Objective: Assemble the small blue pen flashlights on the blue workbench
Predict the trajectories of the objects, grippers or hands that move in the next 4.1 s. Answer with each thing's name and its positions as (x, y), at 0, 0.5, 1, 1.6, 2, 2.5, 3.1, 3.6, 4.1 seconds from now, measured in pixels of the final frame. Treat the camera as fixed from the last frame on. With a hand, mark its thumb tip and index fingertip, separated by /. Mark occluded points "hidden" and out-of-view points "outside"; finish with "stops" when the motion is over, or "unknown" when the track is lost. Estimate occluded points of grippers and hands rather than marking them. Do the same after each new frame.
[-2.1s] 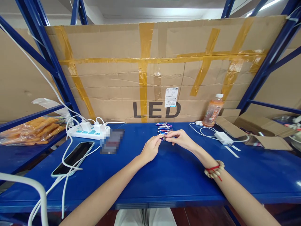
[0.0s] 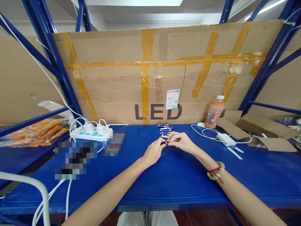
left hand: (165, 144)/(167, 144) (163, 144)/(163, 145) (163, 140)/(167, 139) (164, 142)/(166, 143) (165, 145)/(167, 146) (164, 145)/(165, 145) (165, 143)/(166, 138) stops
right hand: (167, 144)/(169, 144) (164, 141)/(169, 145) (164, 139)/(170, 142) (166, 143)/(168, 143) (166, 145)/(169, 147) (165, 144)/(170, 147) (164, 140)/(169, 144) (164, 138)/(169, 142) (164, 138)/(164, 138)

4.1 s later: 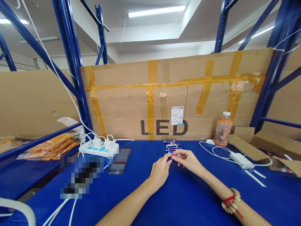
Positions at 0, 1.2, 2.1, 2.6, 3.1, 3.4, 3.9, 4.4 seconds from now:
small blue pen flashlight: (169, 158) (170, 159) (170, 159) (172, 164) (172, 164) (170, 162) (168, 159) (171, 160)
left hand: (170, 160)/(172, 158) (171, 161)/(172, 157) (171, 160)/(173, 157) (173, 166)/(173, 166) (171, 165)/(172, 165) (171, 164)/(172, 163) (170, 159)/(172, 157) (172, 161)/(175, 159)
right hand: (171, 156)/(171, 156) (171, 156)/(171, 157) (173, 158)/(172, 158) (175, 165)/(179, 165) (173, 165)/(178, 167) (171, 162)/(177, 165) (171, 157)/(174, 158) (174, 160)/(174, 161)

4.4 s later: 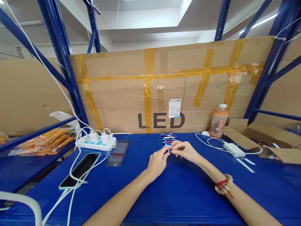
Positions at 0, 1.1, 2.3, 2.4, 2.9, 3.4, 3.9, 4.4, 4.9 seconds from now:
left hand: (168, 152)/(172, 151) (169, 156)/(169, 157) (168, 154)/(169, 151) (169, 154)/(171, 150) (169, 154)/(172, 152) (169, 154)/(172, 152) (167, 152)/(171, 151) (166, 151)/(169, 152) (168, 152)/(172, 153)

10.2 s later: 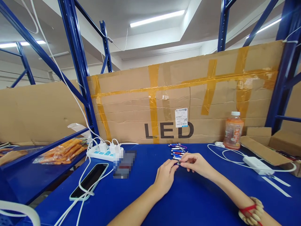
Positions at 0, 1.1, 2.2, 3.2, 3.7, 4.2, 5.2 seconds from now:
left hand: (176, 165)/(181, 163) (178, 169)/(180, 168) (179, 168)/(179, 164) (178, 168)/(178, 166) (178, 166)/(181, 166) (176, 165)/(179, 165) (176, 169)/(176, 171)

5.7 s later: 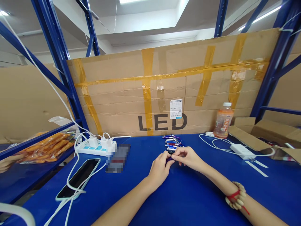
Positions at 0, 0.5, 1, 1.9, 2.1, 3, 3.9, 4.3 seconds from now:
left hand: (171, 160)/(171, 161) (171, 158)/(173, 158) (171, 158)/(172, 160) (169, 155)/(170, 156) (169, 155)/(170, 155) (170, 155)/(171, 154) (170, 160)/(170, 161) (170, 160)/(170, 162)
right hand: (170, 156)/(174, 159) (169, 155)/(176, 159) (169, 154)/(177, 160) (171, 153)/(168, 153) (171, 154)/(168, 152) (172, 154)/(171, 154) (171, 160)/(174, 162) (170, 159)/(174, 164)

